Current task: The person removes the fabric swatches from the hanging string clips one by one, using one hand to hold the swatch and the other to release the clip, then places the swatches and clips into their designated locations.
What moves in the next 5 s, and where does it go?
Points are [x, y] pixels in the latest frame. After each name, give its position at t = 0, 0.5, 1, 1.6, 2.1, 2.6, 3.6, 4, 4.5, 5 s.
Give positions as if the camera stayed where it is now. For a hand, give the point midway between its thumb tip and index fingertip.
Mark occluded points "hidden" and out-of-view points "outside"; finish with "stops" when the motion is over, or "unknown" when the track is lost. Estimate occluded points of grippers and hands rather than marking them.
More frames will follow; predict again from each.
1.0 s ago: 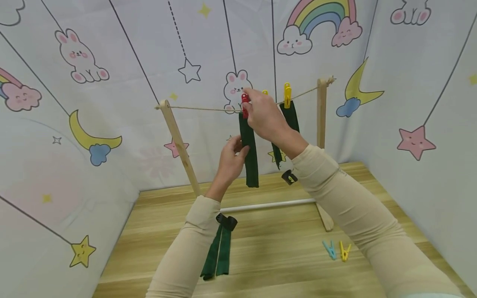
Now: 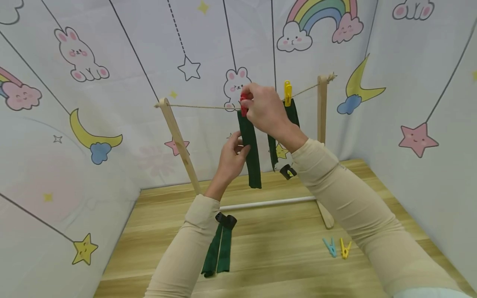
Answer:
long green fabric strip: [251, 150] [250, 149] [251, 149] [248, 151] [245, 152] [242, 160] [237, 183] [238, 194] [239, 211] [241, 232]
red clothespin: [244, 104] [244, 104] [246, 95] [247, 87] [256, 97] [275, 108] [312, 154] [329, 174] [344, 200] [355, 225]
left hand: [246, 138] [244, 136] [245, 137] [242, 140] [239, 141] [237, 149] [231, 168] [229, 180] [229, 194] [231, 211]
right hand: [238, 101] [239, 98] [242, 89] [242, 83] [249, 92] [265, 110] [300, 153] [317, 171] [331, 193] [343, 218]

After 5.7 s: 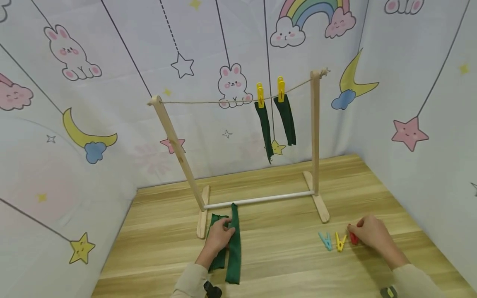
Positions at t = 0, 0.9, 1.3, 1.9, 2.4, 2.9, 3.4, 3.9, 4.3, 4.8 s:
left hand: [229, 222] [228, 228] [228, 228] [227, 224] [228, 197] [232, 174] [234, 157] [237, 149] [243, 142] [247, 138]
right hand: [346, 227] [345, 231] [344, 231] [348, 218] [333, 189] [324, 164] [309, 150] [291, 134] [283, 123] [274, 116]

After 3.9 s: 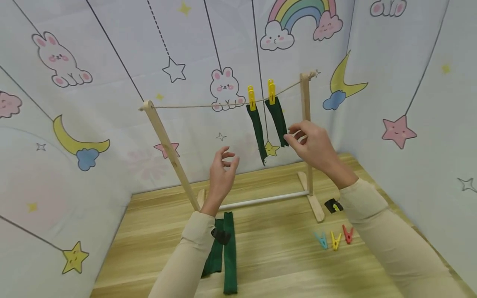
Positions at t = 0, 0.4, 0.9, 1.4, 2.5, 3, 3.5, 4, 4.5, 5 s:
narrow green fabric strip: [258, 133] [258, 133] [258, 133] [258, 133] [262, 139] [263, 138] [262, 137] [258, 135] [256, 135] [248, 143]
yellow clothespin: [252, 98] [252, 98] [252, 98] [252, 98] [251, 95] [250, 93] [251, 102] [249, 88] [247, 81] [273, 97]
left hand: [231, 152] [237, 144] [240, 140] [248, 133] [254, 125] [255, 130] [254, 129] [251, 130] [249, 131] [240, 138]
right hand: [283, 135] [274, 125] [266, 118] [253, 110] [241, 93] [241, 95] [248, 98] [245, 86] [243, 81] [265, 89]

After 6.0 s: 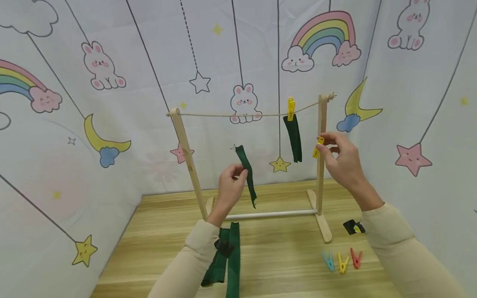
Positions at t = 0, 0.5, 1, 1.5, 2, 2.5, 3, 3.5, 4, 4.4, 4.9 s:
narrow green fabric strip: [249, 175] [248, 192] [247, 201] [248, 212] [249, 232] [248, 249] [247, 257] stops
yellow clothespin: [318, 147] [327, 169] [339, 197] [352, 221] [359, 238] [369, 253] [370, 262] stops
left hand: [244, 170] [242, 184] [240, 192] [241, 202] [242, 220] [242, 234] [242, 241] stops
right hand: [313, 142] [319, 163] [329, 188] [342, 211] [349, 228] [360, 243] [362, 251] stops

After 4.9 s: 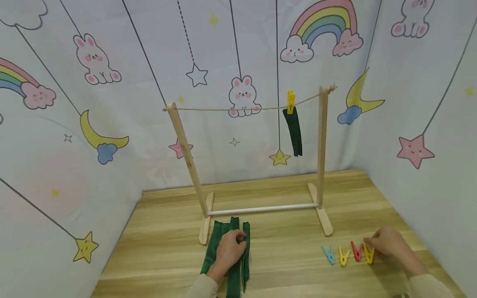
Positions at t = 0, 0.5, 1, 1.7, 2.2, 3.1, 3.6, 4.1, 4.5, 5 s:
left hand: [242, 237] [240, 220] [240, 191] [255, 171] [267, 155] [285, 140] [288, 135] [290, 128] stops

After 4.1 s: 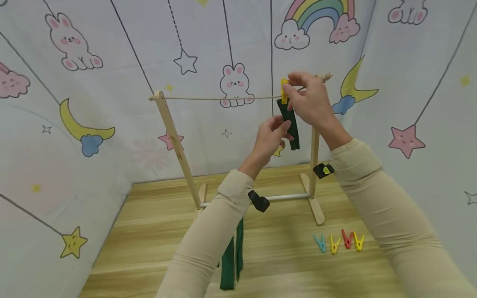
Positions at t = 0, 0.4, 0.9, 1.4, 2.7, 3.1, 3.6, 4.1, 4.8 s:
short green fabric strip: [291, 124] [288, 125] [286, 123] [285, 123] [281, 129] [278, 133] [274, 141] [265, 154] [254, 174]
yellow clothespin: [285, 91] [284, 91] [284, 92] [285, 95] [287, 87] [288, 90] [292, 108] [292, 133] [293, 168]
left hand: [284, 120] [283, 118] [282, 120] [281, 120] [278, 127] [275, 129] [269, 137] [261, 149] [248, 168]
right hand: [280, 82] [280, 84] [278, 84] [278, 89] [282, 81] [283, 86] [287, 105] [285, 130] [286, 164]

